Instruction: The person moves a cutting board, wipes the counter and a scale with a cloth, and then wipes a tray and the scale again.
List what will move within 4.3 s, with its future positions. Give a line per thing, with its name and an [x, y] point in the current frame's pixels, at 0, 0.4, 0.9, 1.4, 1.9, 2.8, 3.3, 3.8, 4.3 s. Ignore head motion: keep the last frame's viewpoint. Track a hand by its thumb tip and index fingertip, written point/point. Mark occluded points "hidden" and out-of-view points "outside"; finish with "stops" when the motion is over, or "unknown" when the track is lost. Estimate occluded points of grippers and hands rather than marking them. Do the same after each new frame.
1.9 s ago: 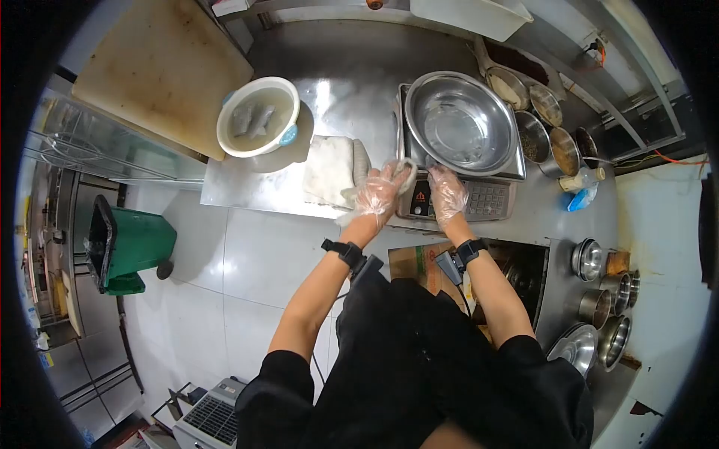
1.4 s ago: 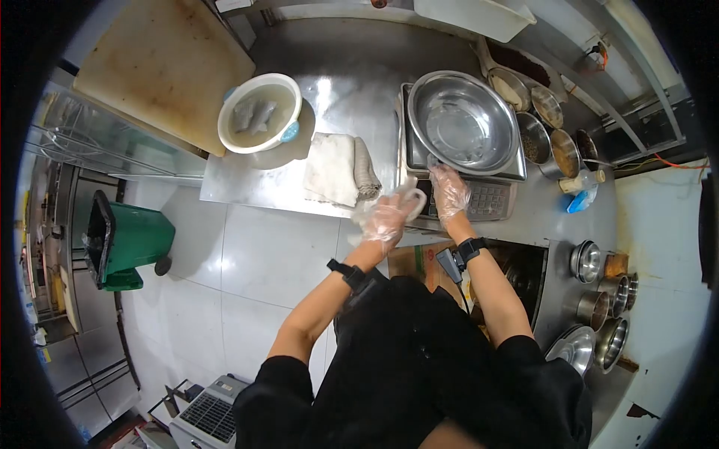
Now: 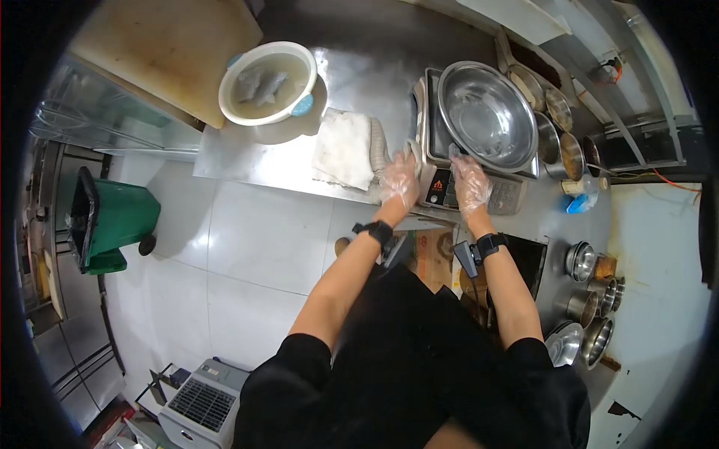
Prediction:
large stainless steel bowl: [486, 117] [486, 117] [486, 117] [486, 117] [487, 120] [557, 217] stops
crumpled beige cloth: [407, 166] [382, 176] [391, 177] [407, 176] [405, 184] [394, 182] [393, 163] [410, 131] [411, 106]
left hand: [409, 182]/[410, 159] [390, 187]/[386, 163] [403, 167]/[393, 152] [422, 163]/[410, 151] [422, 169]/[409, 158] [402, 165]/[390, 153] [397, 147]/[385, 130] [415, 154]/[415, 120] [413, 120]/[413, 97]
right hand: [459, 169]/[453, 158] [455, 175]/[455, 159] [512, 205]/[517, 201] [534, 180]/[523, 182] [518, 150]/[508, 164] [548, 244]/[543, 244] [530, 219]/[523, 218] [429, 126]/[430, 102] [429, 128]/[426, 103]

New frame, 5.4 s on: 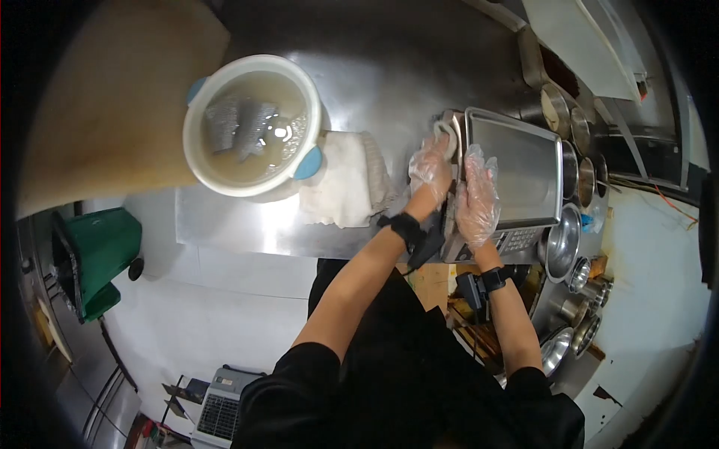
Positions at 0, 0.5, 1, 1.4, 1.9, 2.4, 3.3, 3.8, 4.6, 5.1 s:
crumpled beige cloth: [439, 144] [407, 189] stops
gray scouring cloth: [253, 127] [253, 127] [251, 119] [269, 130] [254, 111] [247, 130] [258, 113] [253, 120] [245, 140] [222, 141]
left hand: [442, 161]/[443, 136] [323, 144]/[315, 124] [277, 148]/[265, 123] [260, 152]/[259, 125] [227, 103]/[250, 105] [236, 133]/[219, 113] [233, 99]/[254, 95] [229, 105]/[252, 98] [224, 115]/[255, 105] [229, 130]/[255, 113]
right hand: [466, 188]/[469, 160] [464, 186]/[471, 162] [376, 197]/[377, 160] [272, 188]/[273, 157] [261, 114]/[276, 109] [275, 138]/[271, 116] [278, 85]/[272, 88] [264, 87]/[275, 85] [246, 110]/[253, 106] [202, 159]/[206, 130]

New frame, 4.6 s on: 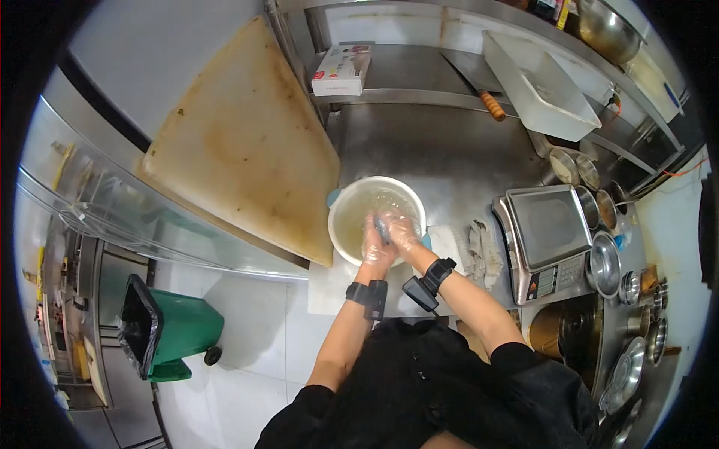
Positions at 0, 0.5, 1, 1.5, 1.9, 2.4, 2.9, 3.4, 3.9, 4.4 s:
gray scouring cloth: [382, 229] [375, 225] [385, 220] [395, 214] [403, 210] [479, 217] [474, 210] [498, 207] [501, 231] [470, 197]
left hand: [369, 212]/[387, 206] [379, 219]/[390, 210] [391, 222]/[397, 215] [393, 238]/[391, 224] [383, 185]/[405, 194] [476, 208]/[474, 207] [478, 207]/[466, 202] [507, 223]/[498, 210] [502, 241]/[500, 232] [478, 207]/[472, 198]
right hand: [385, 209]/[384, 208] [368, 233]/[365, 218] [367, 231]/[367, 225] [367, 233]/[370, 223] [411, 226]/[413, 199] [486, 210]/[476, 215] [508, 221]/[503, 203] [506, 204]/[505, 184] [505, 203]/[503, 184] [513, 232]/[514, 206]

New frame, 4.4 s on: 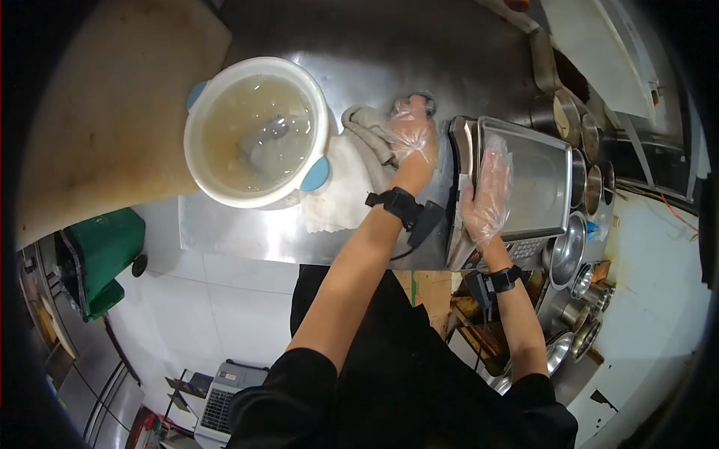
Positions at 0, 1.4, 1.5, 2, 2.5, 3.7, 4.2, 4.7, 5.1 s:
gray scouring cloth: [418, 107] [456, 159] [453, 133] [453, 143] [461, 131] [463, 167] [447, 189] [451, 201] [448, 224]
left hand: [427, 125]/[422, 109] [454, 179]/[456, 173] [453, 158]/[455, 151] [452, 171]/[455, 162] [458, 166]/[461, 146] [456, 195]/[464, 181] [442, 214]/[448, 206] [448, 230]/[450, 216] [447, 249]/[449, 241]
right hand: [472, 184]/[487, 149] [475, 183]/[480, 151] [475, 184]/[480, 151] [475, 184]/[480, 151] [478, 184]/[483, 153] [481, 185]/[485, 155] [481, 184]/[483, 156] [480, 212]/[482, 184] [484, 213]/[482, 189]

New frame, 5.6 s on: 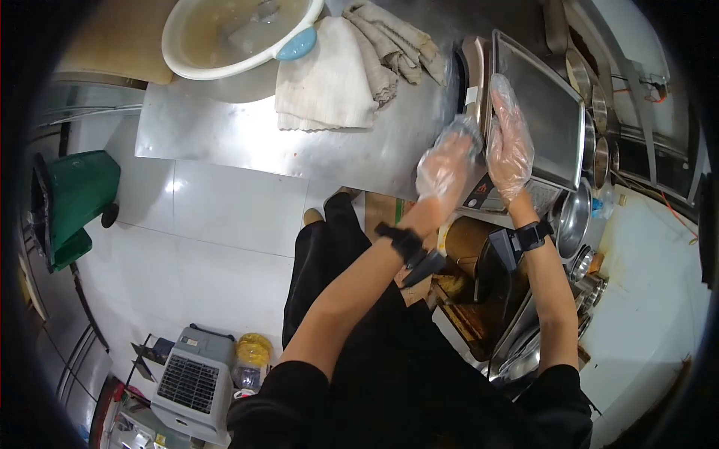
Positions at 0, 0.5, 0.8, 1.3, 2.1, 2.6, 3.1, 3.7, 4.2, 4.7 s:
gray scouring cloth: [464, 132] [468, 134] [474, 69] [472, 93] outside outside stops
white towel: [324, 80] [324, 80] [324, 80] [324, 80] [324, 80] [330, 57] [271, 100] [436, 65] [472, 89] [440, 63]
left hand: [458, 160]/[464, 142] [466, 161]/[474, 151] [475, 97]/[485, 82] [467, 124]/[477, 109] [429, 19]/outside [330, 92]/[317, 46] [243, 124]/[243, 85] [451, 59]/[414, 24] [475, 112]/[474, 70] [429, 68]/[448, 49]
right hand: [498, 125]/[494, 92] [499, 123]/[496, 89] [500, 125]/[496, 90] [500, 126]/[499, 91] [505, 129]/[505, 92] [440, 86]/[456, 47] [381, 61]/[406, 29] [485, 103]/[485, 78] [508, 113]/[518, 86] [510, 118]/[516, 86]

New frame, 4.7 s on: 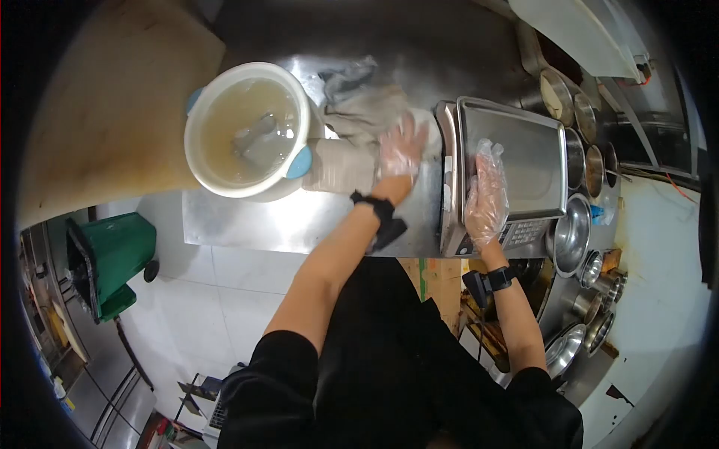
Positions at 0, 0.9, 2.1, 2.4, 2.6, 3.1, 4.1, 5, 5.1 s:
digital scale with steel tray: [507, 174] [507, 174] [507, 174] [507, 174] [507, 174] [507, 174] [497, 173] [459, 164] [452, 162]
white towel: [420, 135] [495, 118] [509, 212] [538, 256] [545, 292] [553, 252] [514, 292] [524, 267] [529, 253]
left hand: [410, 145]/[424, 122] [453, 141]/[480, 121] [456, 200]/[483, 192] [489, 238]/[514, 216] [502, 293]/[525, 273] [474, 231]/[485, 218] [497, 105]/[481, 89] [398, 115]/[381, 118] [392, 131]/[375, 138]
right hand: [479, 184]/[480, 155] [497, 187]/[507, 162] [523, 193]/[530, 173] [515, 260]/[528, 241] [514, 276]/[504, 258] [535, 250]/[545, 233] [503, 279]/[498, 273] [510, 251]/[500, 249] [513, 238]/[505, 235]

